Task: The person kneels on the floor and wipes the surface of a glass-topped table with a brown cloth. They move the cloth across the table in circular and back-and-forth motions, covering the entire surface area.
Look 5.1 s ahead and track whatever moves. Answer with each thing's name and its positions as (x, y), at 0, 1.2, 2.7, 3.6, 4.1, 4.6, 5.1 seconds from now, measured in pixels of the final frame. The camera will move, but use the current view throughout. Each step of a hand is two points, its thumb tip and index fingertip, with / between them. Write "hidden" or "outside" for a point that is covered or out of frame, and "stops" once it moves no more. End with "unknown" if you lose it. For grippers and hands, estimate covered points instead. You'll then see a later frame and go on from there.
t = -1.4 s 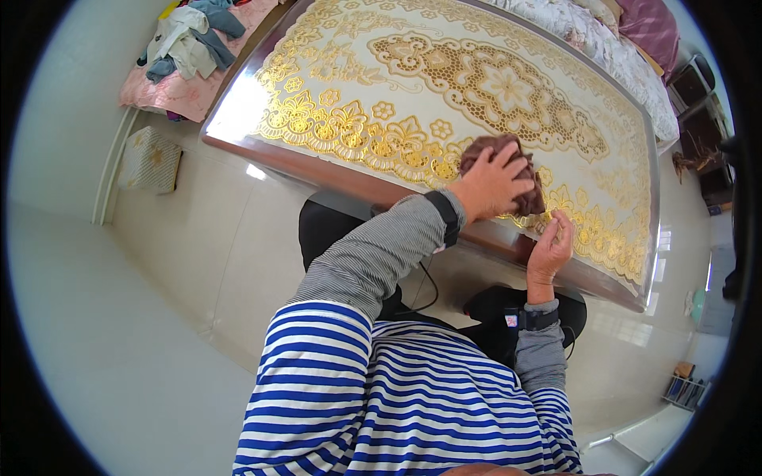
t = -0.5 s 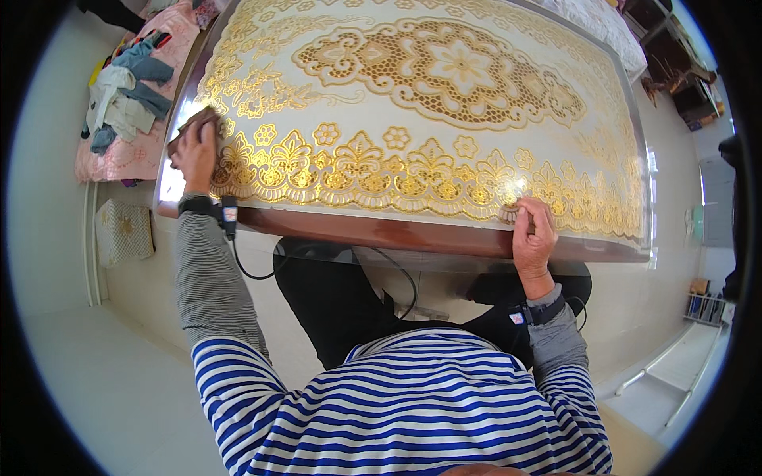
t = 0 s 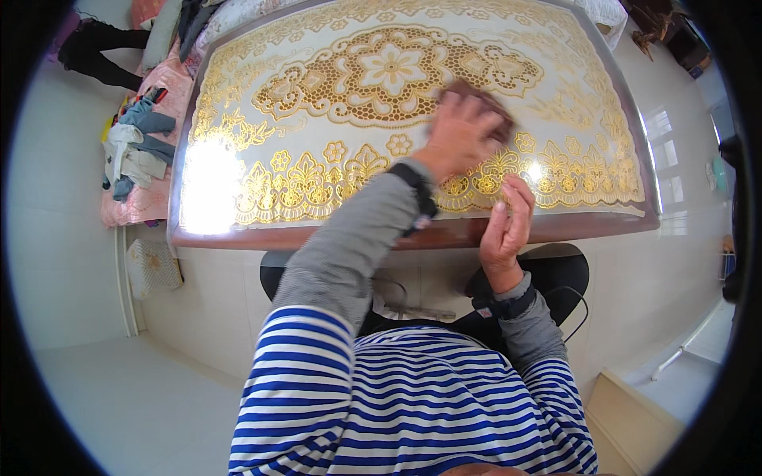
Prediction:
brown cloth: (475, 112) (191, 159) (367, 28) (317, 49) (493, 108) (233, 171) (244, 170)
small folding stool: (417, 312) (417, 312) (417, 312) (417, 312) (403, 316) (392, 320) (382, 323)
left hand: (494, 145)/(494, 120) (195, 160)/(181, 157) (371, 41)/(367, 28) (336, 52)/(326, 40) (506, 141)/(510, 118) (241, 187)/(230, 167) (229, 184)/(214, 160)
right hand: (504, 203)/(507, 187) (557, 200)/(555, 195) (538, 213)/(535, 206) (525, 214)/(522, 203) (529, 208)/(525, 202) (522, 196)/(518, 192) (376, 331)/(375, 323)

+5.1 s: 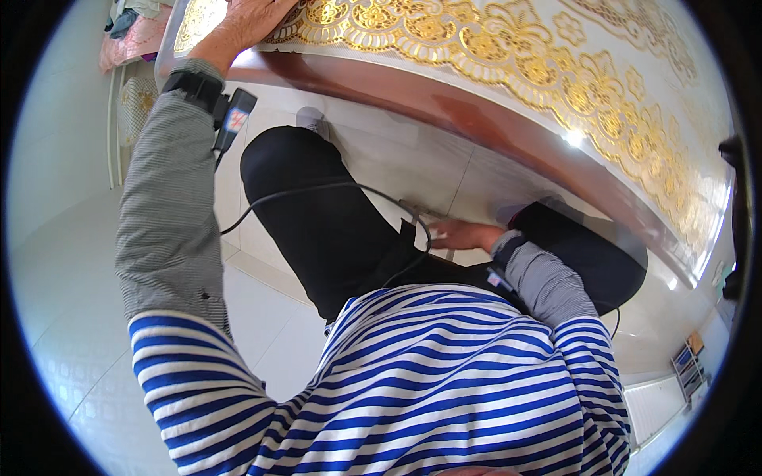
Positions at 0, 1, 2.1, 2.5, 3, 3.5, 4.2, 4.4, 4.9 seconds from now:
small folding stool: (429, 228) (398, 221) (374, 194) stops
left hand: outside (400, 39)/outside outside outside (244, 25)/outside outside outside outside outside
right hand: (429, 243)/(425, 229) (374, 223)/(379, 216) (576, 148)/(584, 114) (583, 148)/(590, 115) (586, 125)/(590, 101) (568, 110)/(575, 89) (565, 121)/(570, 98) (564, 129)/(569, 107) (554, 154)/(563, 129)

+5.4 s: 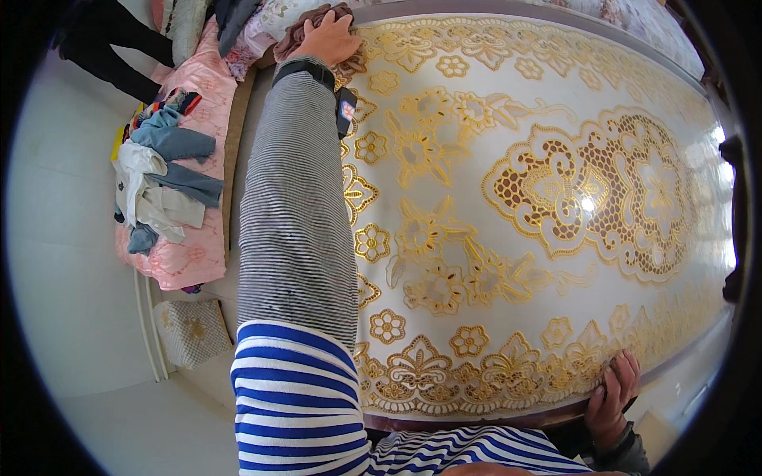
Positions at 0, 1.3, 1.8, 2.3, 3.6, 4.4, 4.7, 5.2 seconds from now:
brown cloth: (316, 32) (416, 367) (447, 169) (423, 36) (486, 386) (529, 143) (498, 39) (501, 26)
left hand: (350, 37)/(343, 15) (408, 405)/(438, 390) (440, 220)/(474, 177) (426, 60)/(434, 48) (468, 427)/(501, 410) (529, 180)/(559, 149) (496, 59)/(511, 42) (516, 48)/(516, 26)
right hand: (603, 389)/(609, 371) (599, 369)/(604, 355) (594, 375)/(600, 361) (589, 385)/(592, 375) (593, 373)/(598, 363) (589, 381)/(596, 370) (584, 392)/(587, 384) (585, 393)/(590, 386)

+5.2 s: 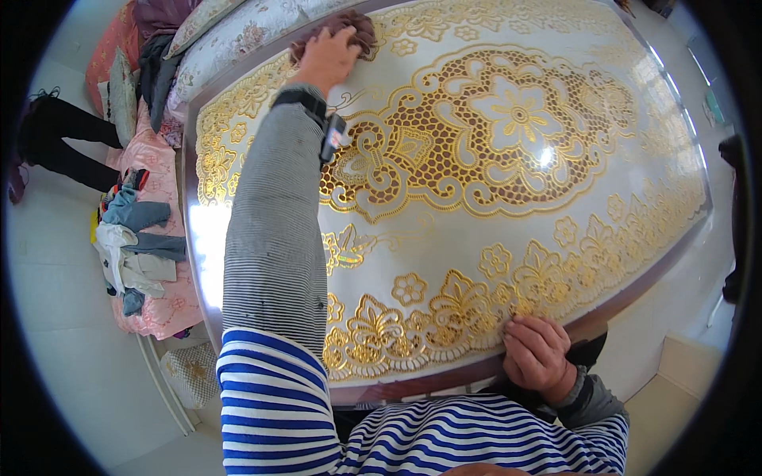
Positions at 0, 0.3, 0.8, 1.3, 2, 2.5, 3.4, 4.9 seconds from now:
brown cloth: (337, 37) (416, 121) (468, 329) (477, 329) (504, 256) (488, 186) (410, 13) (571, 242)
left hand: (355, 50)/(353, 29) (437, 156)/(437, 120) (472, 367)/(500, 342) (352, 360)/(332, 338) (281, 336)/(257, 320) (275, 336)/(257, 322) (276, 359)/(264, 343) (267, 334)/(260, 325)
right hand: (512, 347)/(510, 339) (516, 334)/(514, 327) (531, 329)/(532, 326) (477, 358)/(479, 336) (498, 280)/(502, 241) (500, 235)/(485, 196) (425, 32)/(412, 24) (571, 282)/(570, 250)

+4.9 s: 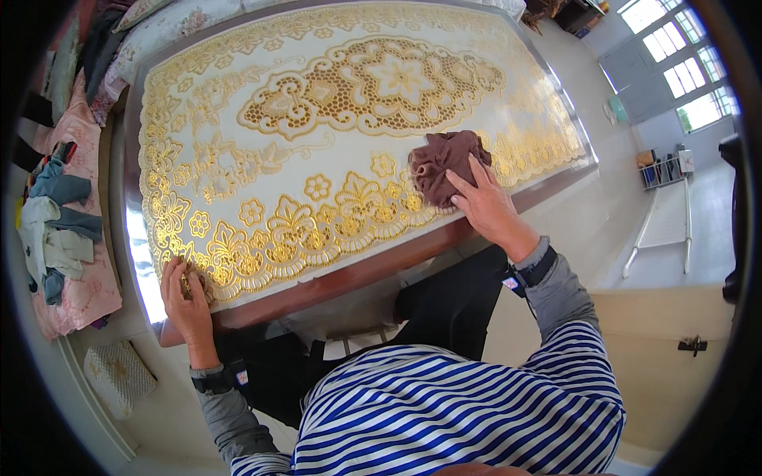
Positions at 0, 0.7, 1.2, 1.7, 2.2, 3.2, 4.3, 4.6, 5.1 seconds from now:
brown cloth: (449, 167) (404, 52) (380, 3) (421, 46) (493, 182) (468, 83) (463, 73) (529, 179) (522, 190)
left hand: (188, 275)/(181, 265) (187, 291)/(181, 279) (189, 313)/(181, 294) (181, 294)/(176, 280) (181, 276)/(176, 263) (186, 293)/(174, 274) (200, 307)/(181, 284) (234, 267)/(214, 235) (401, 106)/(383, 78)
right hand: (455, 200)/(449, 173) (409, 70)/(402, 57) (384, 17)/(378, 10) (432, 63)/(421, 51) (506, 214)/(498, 194) (479, 98)/(471, 81) (461, 87)/(459, 68) (513, 193)/(526, 169) (504, 204)/(518, 180)

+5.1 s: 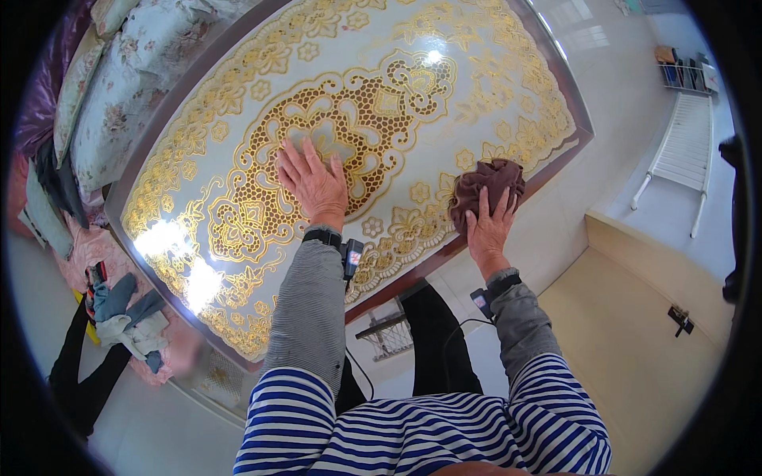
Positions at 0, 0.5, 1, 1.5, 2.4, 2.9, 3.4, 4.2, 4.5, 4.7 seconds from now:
brown cloth: (487, 195) (425, 67) outside (456, 69) (493, 115) (414, 5) outside (547, 158) (547, 149) (538, 100)
left hand: (333, 158)/(302, 138) (340, 169)/(310, 145) (341, 173)/(311, 149) (327, 167)/(301, 143) (340, 167)/(311, 143) (347, 173)/(318, 150) (340, 175)/(310, 152) (321, 167)/(297, 144) (318, 162)/(295, 140) (342, 124)/(314, 101)
right hand: (467, 211)/(482, 185) (404, 91)/(412, 59) outside (438, 98)/(444, 66) (470, 136)/(485, 106) (389, 23)/outside outside (526, 174)/(541, 148) (528, 167)/(541, 141) (520, 120)/(531, 93)

